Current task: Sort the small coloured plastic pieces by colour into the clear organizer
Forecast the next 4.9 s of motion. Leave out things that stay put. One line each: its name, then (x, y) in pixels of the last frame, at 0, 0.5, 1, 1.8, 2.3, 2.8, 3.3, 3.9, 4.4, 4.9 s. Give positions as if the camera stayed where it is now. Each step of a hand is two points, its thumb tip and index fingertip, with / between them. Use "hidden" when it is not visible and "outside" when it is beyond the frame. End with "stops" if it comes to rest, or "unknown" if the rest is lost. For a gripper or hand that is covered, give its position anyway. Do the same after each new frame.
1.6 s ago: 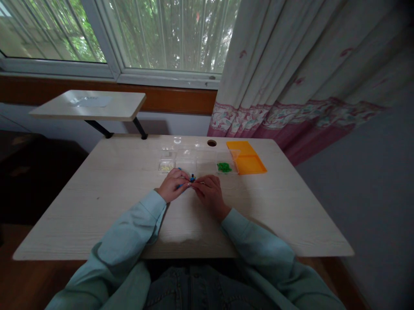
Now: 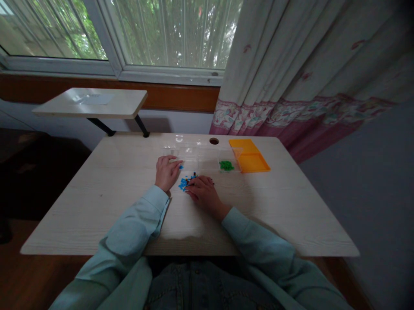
small blue plastic piece: hidden (189, 186) (196, 179) (179, 166) hidden hidden hidden hidden hidden hidden
small blue plastic piece: hidden hidden hidden hidden hidden (182, 188) (191, 183) (193, 180) (193, 180) (185, 171)
right hand: (188, 193)/(186, 190) (190, 190)/(189, 190) (200, 183)/(198, 180) (200, 184)/(197, 177) (193, 189)/(188, 186) (185, 193)/(185, 191) (192, 185)/(192, 185) (197, 183)/(195, 181) stops

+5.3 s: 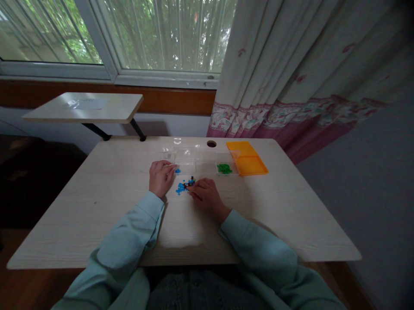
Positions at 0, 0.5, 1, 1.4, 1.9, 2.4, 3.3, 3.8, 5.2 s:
small blue plastic piece: hidden hidden hidden (181, 191) (189, 184) (185, 178) (176, 169) hidden hidden
left hand: (174, 169)/(177, 166) (175, 170)/(178, 167) (176, 171)/(179, 167) (177, 172)/(180, 168) (184, 179)/(188, 177) (183, 178)/(185, 177) (173, 170)/(177, 167) (174, 171)/(177, 167) (178, 174)/(182, 170)
right hand: (190, 193)/(187, 190) (181, 200)/(180, 195) (182, 196)/(183, 196) (183, 195)/(183, 195) (191, 186)/(190, 186) (192, 186)/(190, 185) (188, 192)/(188, 188) (190, 189)/(189, 189) (193, 183)/(192, 183)

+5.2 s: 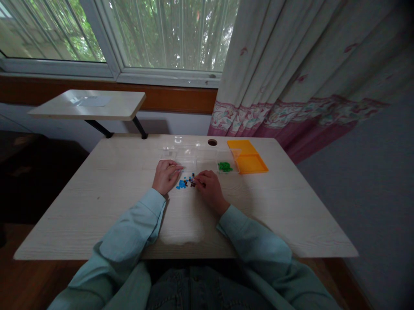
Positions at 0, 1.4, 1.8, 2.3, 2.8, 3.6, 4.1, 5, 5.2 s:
small blue plastic piece: (193, 178) (176, 166) hidden hidden hidden hidden hidden hidden hidden
small blue plastic piece: hidden hidden hidden (196, 181) (196, 178) (192, 178) (186, 173) (178, 166) hidden
left hand: (179, 171)/(183, 168) (175, 168)/(175, 165) (175, 169)/(176, 165) (175, 169)/(177, 163) (180, 173)/(184, 168) (190, 182)/(192, 177) (185, 175)/(184, 172) (177, 168)/(176, 166) (178, 168)/(177, 166)
right hand: (194, 180)/(193, 181) (203, 173)/(202, 175) (201, 180)/(198, 179) (198, 184)/(196, 184) (197, 180)/(196, 181) (194, 180)/(192, 181) (201, 177)/(197, 175) (196, 181)/(194, 181) (197, 179)/(195, 179)

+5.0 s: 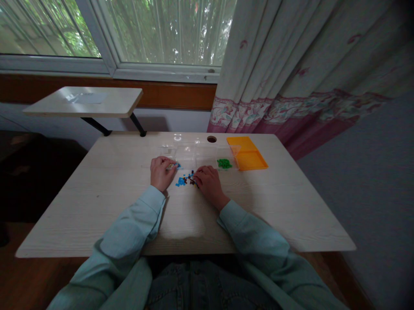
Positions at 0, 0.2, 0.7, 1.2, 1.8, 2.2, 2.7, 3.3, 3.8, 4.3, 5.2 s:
small blue plastic piece: hidden hidden (196, 174) (194, 172) (192, 173) (189, 173) stops
left hand: (176, 166)/(175, 163) (177, 166)/(176, 163) (177, 166)/(178, 162) (190, 178)/(190, 173) (189, 177)/(190, 174) (187, 176)/(188, 174) (186, 173)/(186, 171) stops
right hand: (195, 178)/(194, 178) (196, 176)/(194, 176) (198, 174)/(196, 173) (196, 173)/(194, 173) (195, 175)/(191, 174) (199, 173)/(193, 169) (193, 178)/(193, 175) (195, 178)/(195, 177) (197, 176)/(197, 176) (200, 175)/(198, 174) (198, 181)/(197, 180)

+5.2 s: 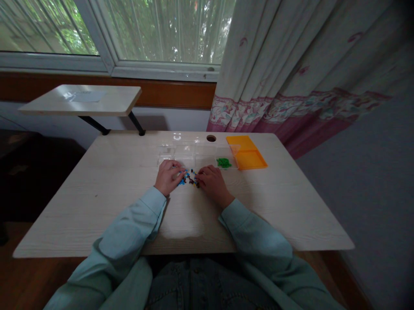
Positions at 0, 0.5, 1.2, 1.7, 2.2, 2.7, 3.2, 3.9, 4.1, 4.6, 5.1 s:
small blue plastic piece: (185, 171) (184, 171) (178, 164) hidden hidden hidden hidden hidden hidden hidden hidden
small blue plastic piece: hidden hidden (195, 174) (193, 172) (192, 175) (179, 164) (177, 163) hidden hidden hidden hidden
left hand: (185, 173)/(185, 171) (183, 172)/(184, 170) (177, 166)/(178, 163) (186, 175)/(190, 171) (189, 178)/(190, 178) (178, 165)/(177, 165) (176, 164)/(176, 163) (174, 164)/(176, 159) (174, 165)/(178, 159) (189, 179)/(192, 173) (189, 179)/(192, 173)

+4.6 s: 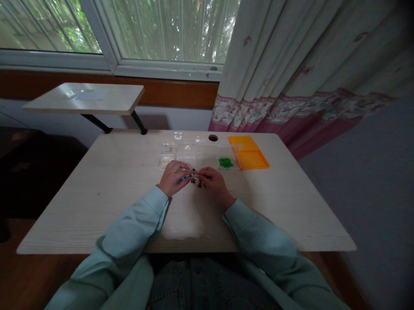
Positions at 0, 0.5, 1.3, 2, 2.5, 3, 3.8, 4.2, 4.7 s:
small blue plastic piece: (195, 173) (194, 173) (182, 164) (182, 164) hidden hidden hidden hidden hidden
small blue plastic piece: hidden hidden hidden hidden (194, 173) (194, 170) (186, 169) (179, 162) hidden
left hand: (191, 178)/(194, 172) (191, 178)/(194, 172) (181, 164)/(180, 163) (180, 164)/(180, 163) (177, 162)/(177, 160) (190, 177)/(193, 171) (186, 171)/(185, 167) (177, 161)/(175, 159) (177, 161)/(174, 160)
right hand: (197, 175)/(195, 176) (197, 175)/(194, 177) (195, 176)/(192, 175) (194, 177)/(193, 176) (195, 176)/(195, 175) (196, 173)/(195, 174) (194, 177)/(192, 176) (188, 184)/(186, 183) (188, 183)/(187, 183)

